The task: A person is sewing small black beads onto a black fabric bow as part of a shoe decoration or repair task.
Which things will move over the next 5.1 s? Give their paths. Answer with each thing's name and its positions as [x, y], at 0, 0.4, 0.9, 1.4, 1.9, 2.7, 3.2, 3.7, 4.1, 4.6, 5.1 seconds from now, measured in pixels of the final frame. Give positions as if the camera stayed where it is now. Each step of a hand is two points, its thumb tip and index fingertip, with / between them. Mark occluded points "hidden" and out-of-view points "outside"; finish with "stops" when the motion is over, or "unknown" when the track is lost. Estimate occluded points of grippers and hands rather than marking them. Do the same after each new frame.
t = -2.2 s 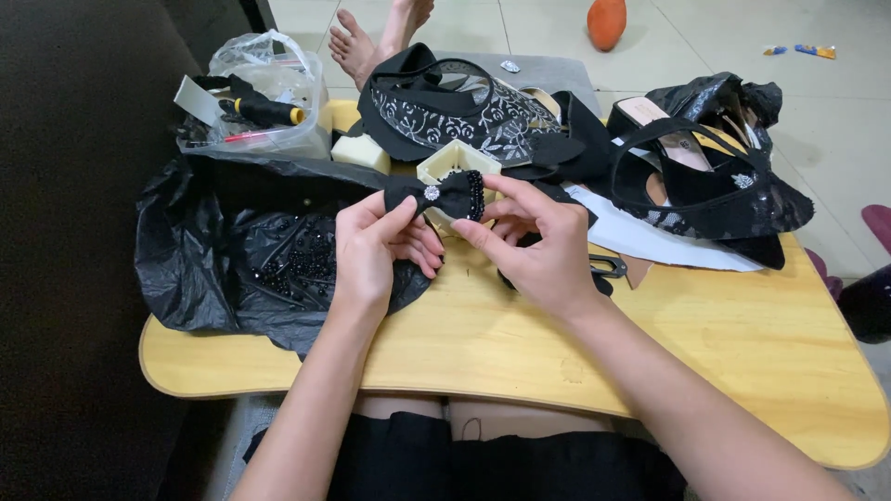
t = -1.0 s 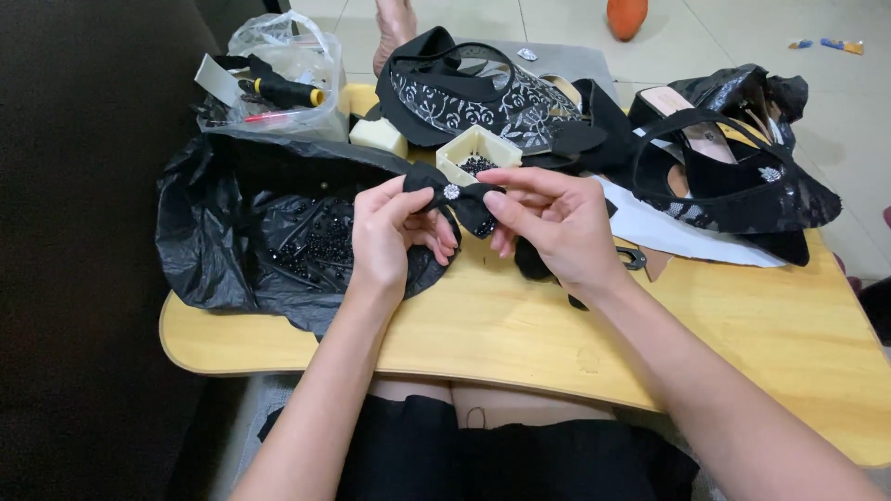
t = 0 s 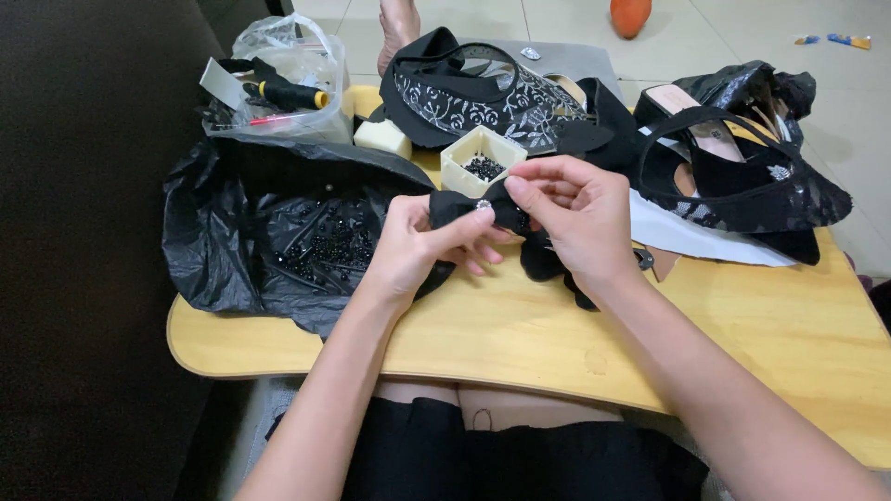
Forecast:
left hand: [493, 214]/[491, 227] [499, 232]/[500, 216] [501, 215]/[499, 198] [506, 221]/[503, 203] [504, 219]/[500, 201] [506, 220]/[505, 203] [495, 207]/[498, 226] stops
right hand: [511, 183]/[516, 166] [504, 189]/[505, 181] [521, 178]/[507, 163] [524, 179]/[508, 165] [526, 178]/[509, 166] [520, 183]/[504, 171] [506, 196]/[493, 183] [511, 196]/[494, 178] [505, 197]/[489, 190] [496, 202]/[487, 189] [503, 197]/[492, 185]

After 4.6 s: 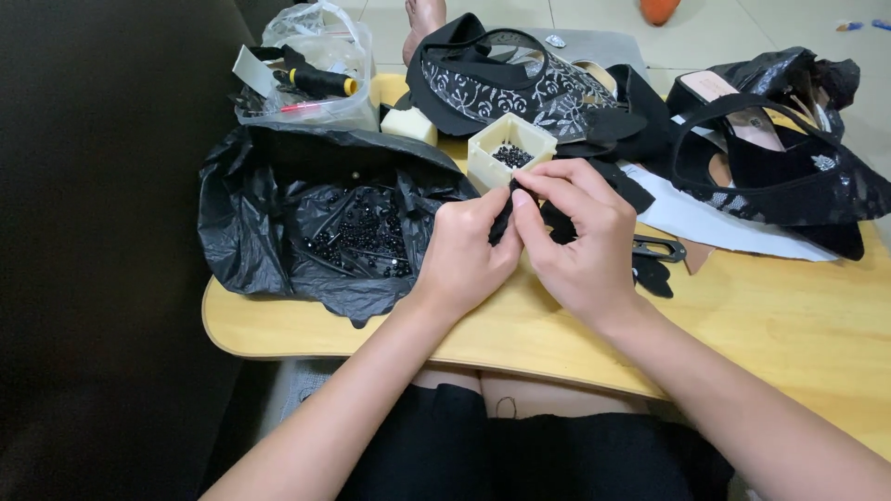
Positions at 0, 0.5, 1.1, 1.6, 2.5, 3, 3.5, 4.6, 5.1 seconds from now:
left hand: [522, 203]/[516, 220] [523, 200]/[518, 219] [519, 200]/[521, 214] [516, 198]/[520, 211] [515, 199]/[514, 215] [513, 201]/[504, 221] [516, 206]/[511, 219] [522, 217]/[512, 237] [523, 215]/[508, 239]
right hand: [522, 190]/[513, 177] [530, 185]/[519, 173] [531, 184]/[516, 173] [530, 184]/[513, 171] [533, 189]/[515, 177] [532, 194]/[513, 182] [523, 192]/[511, 177] [523, 187]/[522, 196] [525, 185]/[525, 199]

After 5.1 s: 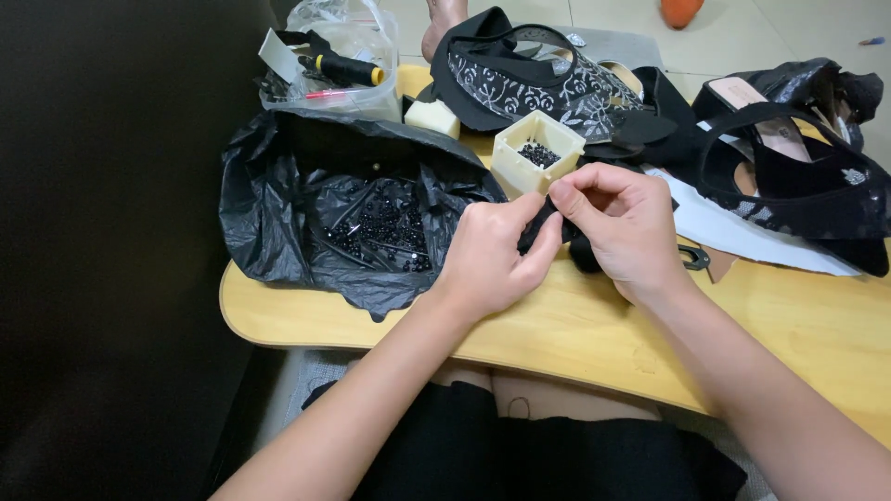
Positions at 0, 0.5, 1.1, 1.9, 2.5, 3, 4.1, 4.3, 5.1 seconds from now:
black fabric bow with rhinestone: [537, 224] [550, 210] [547, 209] [555, 204] [563, 214] [573, 217] [555, 223] stops
left hand: [554, 213]/[536, 237] [554, 205]/[548, 217] [561, 207]/[548, 211] [561, 205]/[552, 205] [577, 215]/[559, 200] [580, 231]/[590, 201] [555, 197]/[548, 192] stops
right hand: [554, 183]/[553, 197] [579, 161]/[568, 173] [567, 176]/[562, 179] [589, 160]/[570, 164] [597, 152]/[575, 166] [601, 156]/[578, 181] [575, 187]/[576, 184] [573, 192]/[573, 185] [567, 191]/[568, 162]

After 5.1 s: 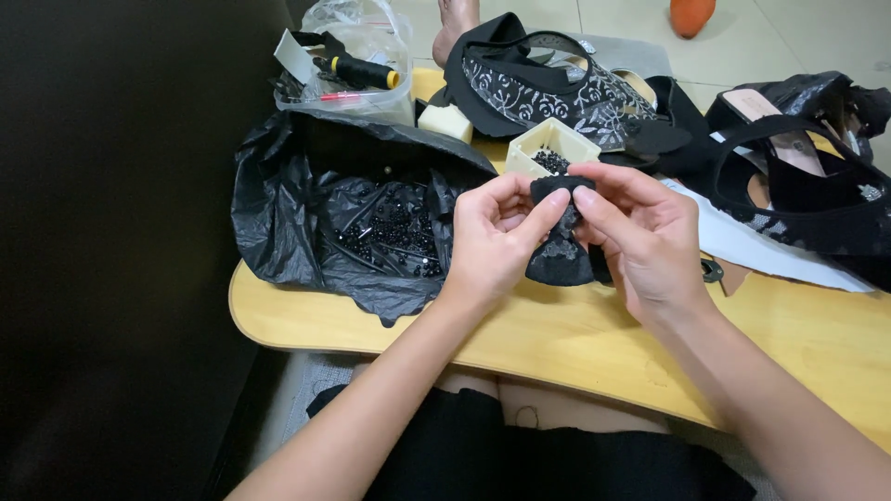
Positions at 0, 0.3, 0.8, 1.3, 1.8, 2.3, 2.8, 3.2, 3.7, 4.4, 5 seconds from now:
black fabric bow with rhinestone: [561, 231] [560, 230] [560, 233] [560, 235] [568, 245] [570, 238] [542, 203] [541, 201] [552, 217] [542, 205] [538, 202]
left hand: [565, 201]/[557, 200] [565, 197]/[558, 199] [565, 200]/[558, 204] [565, 199]/[560, 206] [572, 211]/[566, 212] [562, 203]/[561, 205] [493, 152]/[527, 170] [536, 166]/[560, 199] [550, 194]/[551, 193] [536, 177]/[528, 177] [530, 176]/[522, 176]
right hand: [579, 195]/[579, 166] [576, 196]/[580, 161] [577, 198]/[581, 161] [576, 199]/[568, 161] [572, 207]/[554, 177] [601, 179]/[561, 166] [563, 215]/[566, 199] [568, 208]/[580, 186] [565, 206]/[578, 176] [572, 193]/[557, 209] [586, 189]/[561, 208]

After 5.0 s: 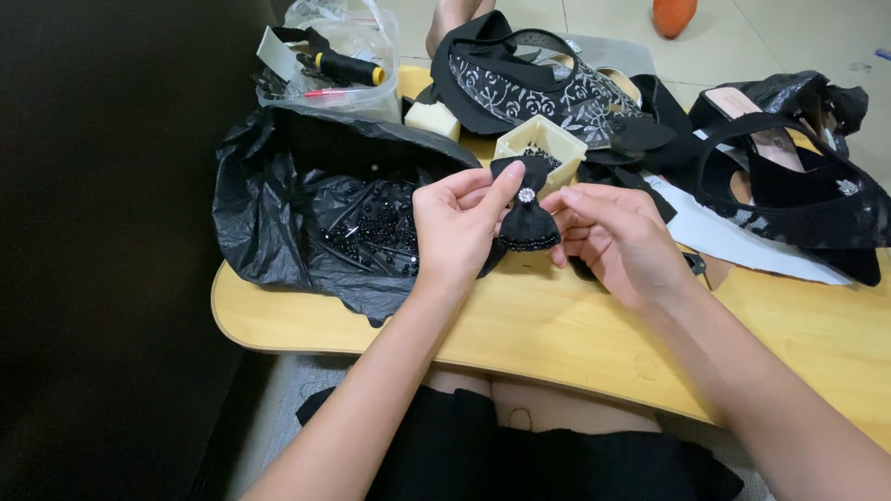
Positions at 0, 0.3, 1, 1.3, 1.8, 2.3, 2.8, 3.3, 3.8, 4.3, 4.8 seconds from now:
black fabric bow with rhinestone: [525, 200] [527, 201] [508, 194] [505, 192] [508, 197] [510, 191] [508, 194] [514, 197] [520, 197] [534, 208] [527, 194]
black-handled thread snips: [692, 262] [692, 262] [692, 262] [692, 262] [692, 262] [638, 249] [648, 246] [643, 222] [651, 237] [640, 236] [622, 215]
sewing needle with black thread: [551, 206] [555, 204] [542, 224] [548, 213] [536, 236] hidden hidden hidden hidden hidden hidden
left hand: [517, 174]/[509, 175] [519, 175]/[511, 176] [499, 169]/[489, 166] [495, 166]/[485, 163] [502, 166]/[491, 161] [486, 173]/[488, 170] [484, 182]/[504, 176] [491, 184]/[512, 178] [504, 184]/[519, 181] [512, 194]/[528, 191] [511, 168]/[490, 167]
right hand: [572, 187]/[548, 206] [571, 185]/[545, 204] [544, 241]/[542, 200] [556, 207]/[550, 190] [540, 231]/[541, 227] [614, 261]/[617, 253] [633, 247]/[630, 243] [622, 234]/[633, 220] [595, 224]/[589, 214] [586, 214]/[574, 224] [614, 177]/[562, 213]

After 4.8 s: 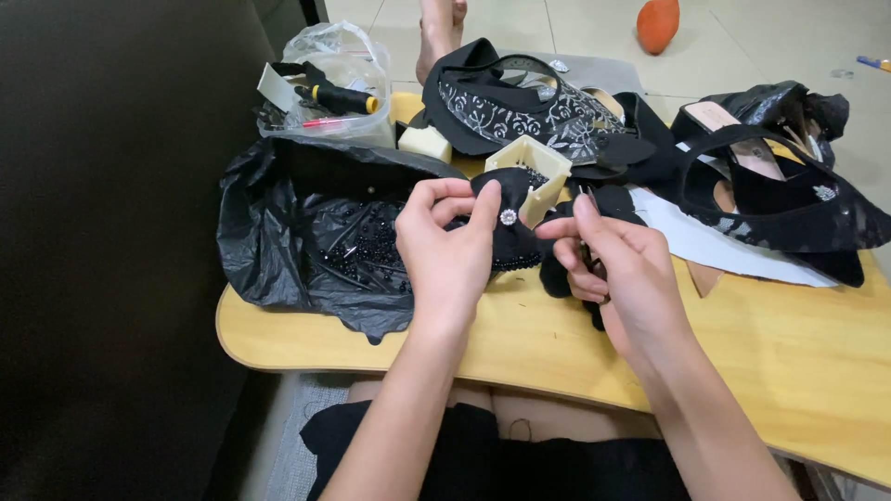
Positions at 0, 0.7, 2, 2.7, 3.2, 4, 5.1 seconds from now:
black fabric bow with rhinestone: [508, 218] [445, 217] [488, 239] [477, 226] [488, 226] [511, 225] [538, 306]
black-handled thread snips: [592, 239] [627, 235] [613, 255] stops
sewing needle with black thread: hidden [530, 257] [562, 235] [560, 235] [558, 234] [560, 235] [569, 228]
left hand: [490, 195]/[472, 194] [405, 186]/[432, 201] [479, 218]/[478, 223] [446, 204]/[455, 211] [459, 202]/[468, 209] [479, 203]/[491, 208] [530, 268]/[529, 255]
right hand: [586, 201]/[542, 236] [605, 228]/[635, 229] [598, 197]/[597, 193] [596, 215]/[593, 203] [597, 217]/[593, 206] [595, 220]/[590, 209] [613, 212]/[608, 203]

